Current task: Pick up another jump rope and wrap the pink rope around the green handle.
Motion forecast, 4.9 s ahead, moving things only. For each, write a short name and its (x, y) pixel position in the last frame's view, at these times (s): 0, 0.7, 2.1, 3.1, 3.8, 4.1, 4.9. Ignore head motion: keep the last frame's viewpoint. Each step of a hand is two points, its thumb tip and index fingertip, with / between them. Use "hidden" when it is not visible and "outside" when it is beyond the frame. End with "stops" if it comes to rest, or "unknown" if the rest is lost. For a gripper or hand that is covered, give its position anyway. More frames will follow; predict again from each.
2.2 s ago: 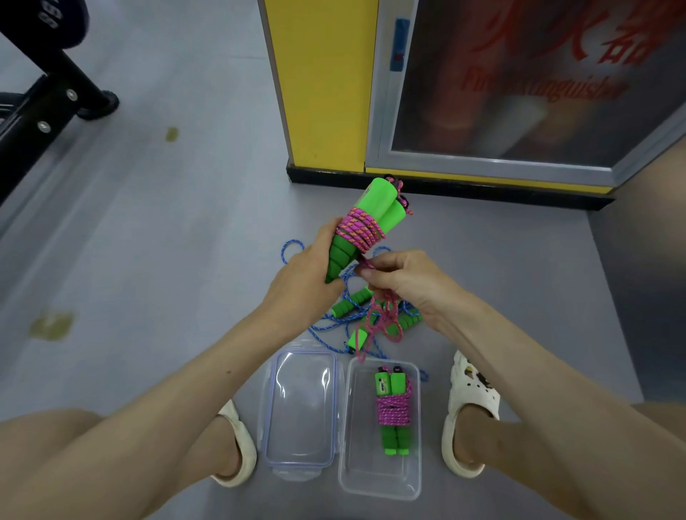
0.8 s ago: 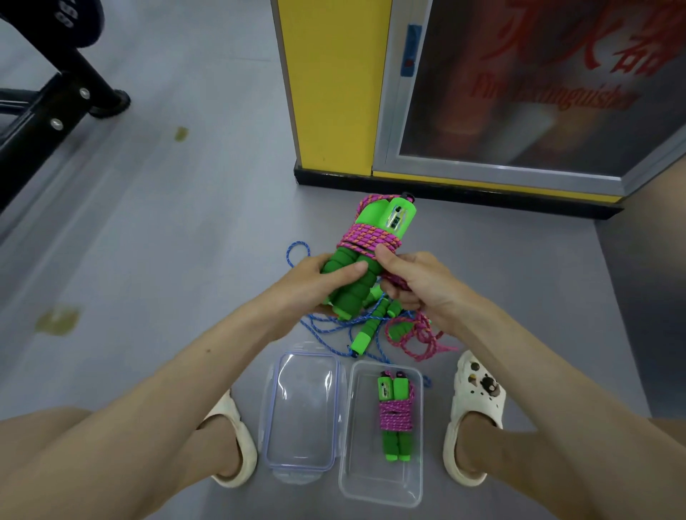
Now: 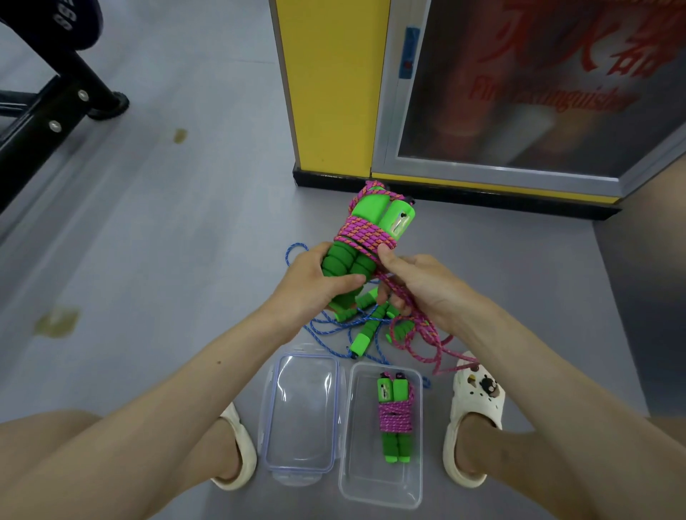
pink jump rope with green handles: (363, 240) (347, 234) (366, 246) (332, 239) (253, 224) (309, 237) (345, 253)
left hand: (364, 279)/(357, 258) (346, 266)/(328, 242) (320, 297)/(330, 248) (344, 254)/(332, 249) (274, 239)/(251, 234) (322, 254)/(311, 249) (358, 275)/(337, 258)
right hand: (373, 247)/(367, 275) (360, 284)/(374, 274) (358, 258)/(359, 288) (360, 300)/(371, 292) (438, 305)/(442, 306) (404, 282)/(390, 262) (353, 300)/(350, 310)

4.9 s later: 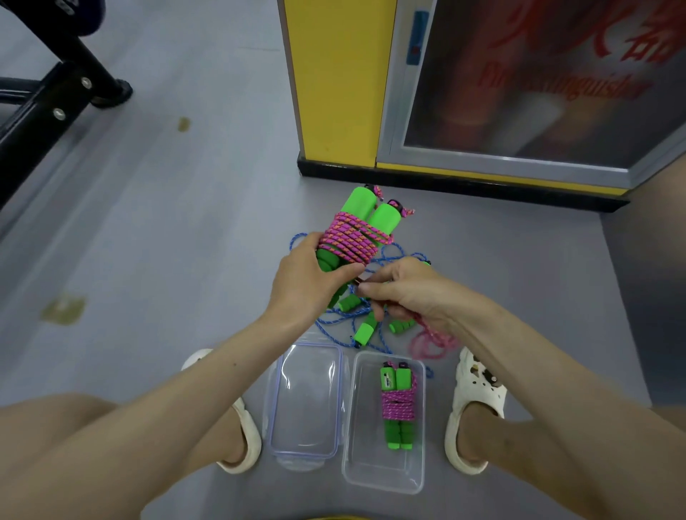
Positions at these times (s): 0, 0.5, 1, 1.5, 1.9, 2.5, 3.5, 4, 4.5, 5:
pink jump rope with green handles: (352, 240) (388, 244) (371, 236) (376, 234) (398, 227) (366, 240) (386, 247) (379, 249) (362, 240) (298, 228)
left hand: (364, 262)/(343, 245) (366, 284)/(376, 219) (334, 267)/(332, 210) (324, 269)/(334, 225) (381, 281)/(372, 218) (370, 276)/(350, 240) (341, 268)/(354, 239) (373, 250)/(364, 238) (374, 277)/(350, 223) (309, 257)/(288, 236)
right hand: (359, 287)/(356, 297) (375, 281)/(372, 289) (367, 264)/(358, 279) (374, 256)/(367, 274) (389, 241)/(393, 277) (368, 264)/(369, 286) (368, 242)/(399, 283) (376, 255)/(394, 298) (368, 280)/(370, 294) (419, 290)/(418, 288)

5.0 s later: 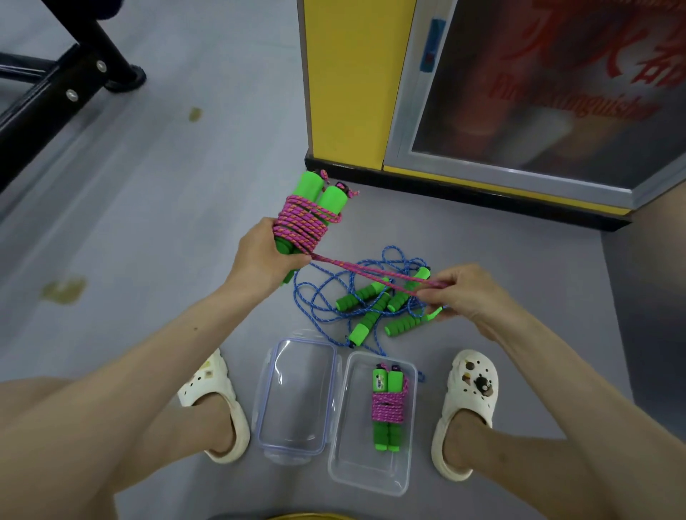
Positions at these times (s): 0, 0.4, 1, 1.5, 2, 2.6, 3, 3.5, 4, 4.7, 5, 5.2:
pink jump rope with green handles: (302, 224) (278, 226) (281, 225) (269, 221) (271, 219) (288, 227) (289, 231) (295, 233) (332, 238) (382, 250) (384, 260) (378, 256)
left hand: (311, 254)/(291, 232) (293, 255)/(273, 242) (296, 252)/(282, 242) (287, 247)/(270, 238) (288, 247)/(273, 239) (303, 252)/(286, 241) (304, 256)/(293, 247) (310, 258)/(299, 250) (343, 265)/(339, 254) (383, 283)/(390, 268) (377, 299)/(379, 270) (375, 296)/(368, 274)
right hand: (416, 294)/(416, 292) (447, 278)/(439, 281) (457, 248)/(444, 249) (422, 275)/(454, 307) (471, 248)/(467, 231) (466, 256)/(465, 247) (470, 261)/(463, 245) (481, 249)/(474, 234) (446, 258)/(437, 238) (395, 264)/(392, 269) (407, 274)/(410, 277) (404, 280)/(404, 284)

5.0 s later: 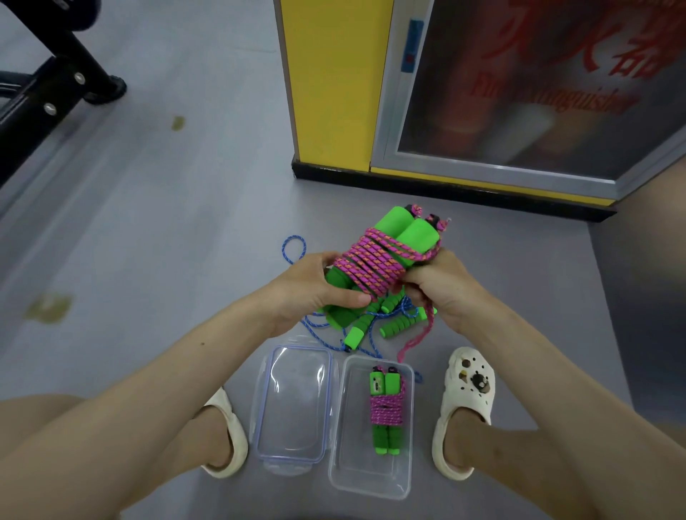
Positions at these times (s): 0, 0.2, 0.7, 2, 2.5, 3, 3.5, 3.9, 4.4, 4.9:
pink jump rope with green handles: (373, 264) (367, 260) (370, 256) (385, 269) (365, 246) (359, 257) (366, 267) (376, 257) (357, 262) (368, 262)
left hand: (368, 304)/(368, 274) (365, 301)/(357, 278) (373, 296)/(358, 265) (393, 302)/(400, 302) (366, 280)/(366, 275) (359, 287)/(353, 267) (312, 280)/(340, 247) (380, 268)/(359, 239) (371, 289)/(344, 269) (355, 275)/(348, 253)
right hand: (397, 276)/(400, 280) (394, 282)/(394, 287) (397, 231)/(393, 259) (404, 218)/(384, 243) (390, 263)/(387, 266) (391, 268)/(392, 289) (380, 243)/(391, 280) (395, 238)/(418, 270) (382, 256)/(384, 284) (352, 264)/(369, 303)

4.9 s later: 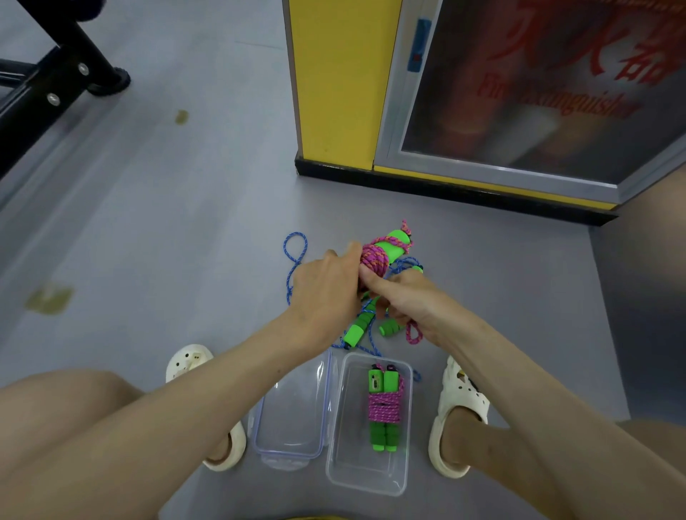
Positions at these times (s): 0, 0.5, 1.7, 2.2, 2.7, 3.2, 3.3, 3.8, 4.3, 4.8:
pink jump rope with green handles: (372, 261) (380, 247) (358, 239) (368, 243) stops
left hand: (358, 273)/(352, 251) (376, 254)/(367, 243) (380, 270)/(339, 237) (365, 260)/(349, 243) (363, 255)/(348, 241) (366, 256)/(350, 245) (368, 257)/(354, 248) (369, 253)/(354, 239) (376, 249)/(354, 241) (366, 237)/(347, 243)
right hand: (355, 262)/(372, 301) (382, 246)/(386, 274) (371, 269)/(374, 252) (377, 250)/(386, 255) (363, 264)/(377, 251) (380, 249)/(381, 251) (383, 245)/(383, 248) (379, 248)/(386, 247) (375, 250)/(378, 243) (401, 228)/(403, 228)

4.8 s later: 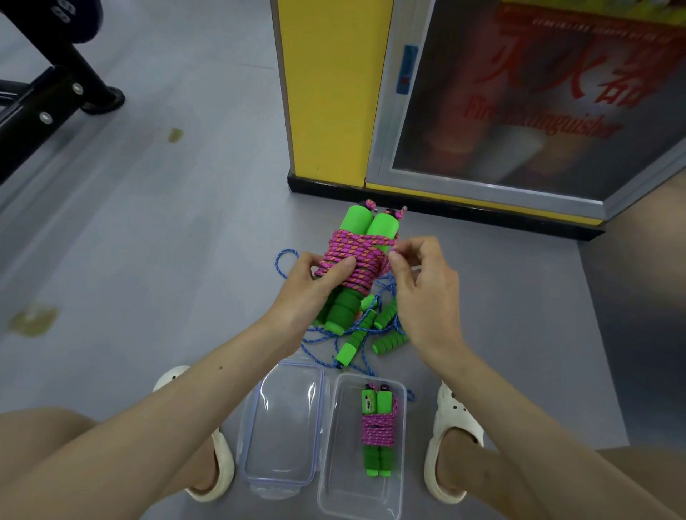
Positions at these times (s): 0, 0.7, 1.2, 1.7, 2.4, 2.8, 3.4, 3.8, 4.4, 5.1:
pink jump rope with green handles: (354, 263) (350, 279) (356, 276) (355, 279) (363, 286) (358, 289) (362, 305) (355, 294) (345, 288) (341, 257)
left hand: (354, 259)/(336, 264) (354, 277)/(353, 277) (355, 274)/(357, 271) (354, 276)/(353, 279) (362, 283)/(358, 290) (361, 288)/(357, 296) (356, 299)/(356, 306) (351, 294)/(354, 300) (348, 290)/(346, 299) (329, 258)/(339, 259)
right hand: (390, 251)/(392, 251) (367, 283)/(357, 271) (374, 273)/(372, 266) (371, 289)/(366, 290) (376, 293)/(368, 279) (380, 298)/(364, 283) (357, 298)/(366, 279) (367, 296)/(351, 284) (370, 288)/(366, 296) (349, 262)/(361, 297)

